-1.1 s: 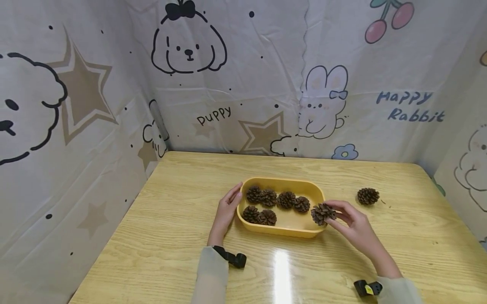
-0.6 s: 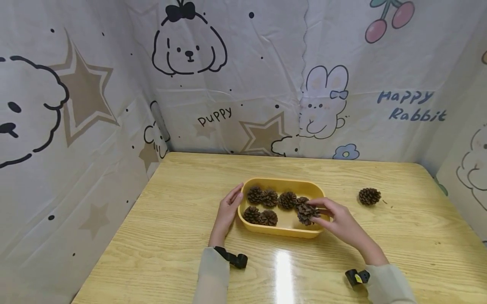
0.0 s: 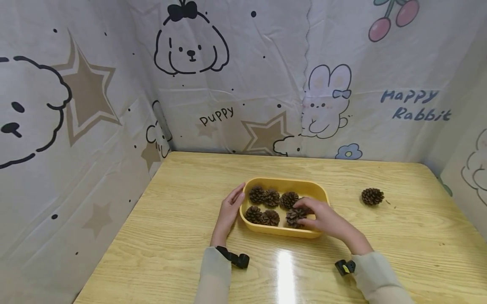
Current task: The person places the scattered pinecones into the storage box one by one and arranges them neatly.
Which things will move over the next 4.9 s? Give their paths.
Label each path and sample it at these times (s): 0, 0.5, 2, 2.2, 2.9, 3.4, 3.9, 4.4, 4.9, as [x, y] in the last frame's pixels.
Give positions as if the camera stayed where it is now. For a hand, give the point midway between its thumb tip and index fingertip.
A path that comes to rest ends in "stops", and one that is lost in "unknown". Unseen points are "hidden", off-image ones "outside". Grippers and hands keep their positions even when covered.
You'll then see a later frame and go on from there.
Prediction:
right hand: [294, 213] [287, 214] [294, 211] [299, 206] [327, 194] [348, 188] [365, 187] [376, 188] [371, 190]

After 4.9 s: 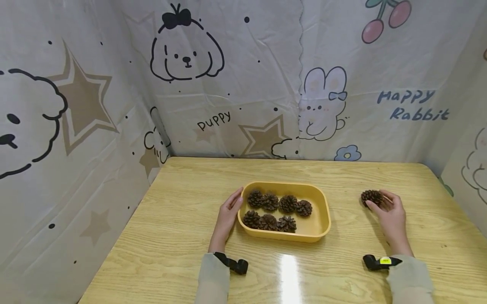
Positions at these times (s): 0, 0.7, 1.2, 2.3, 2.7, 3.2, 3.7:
brown pinecone: [371, 199] [371, 198] [359, 196] [325, 199] [316, 206] [307, 216] hidden
right hand: [370, 192] [369, 192] [358, 191] [326, 196] [315, 204] [305, 215] unknown

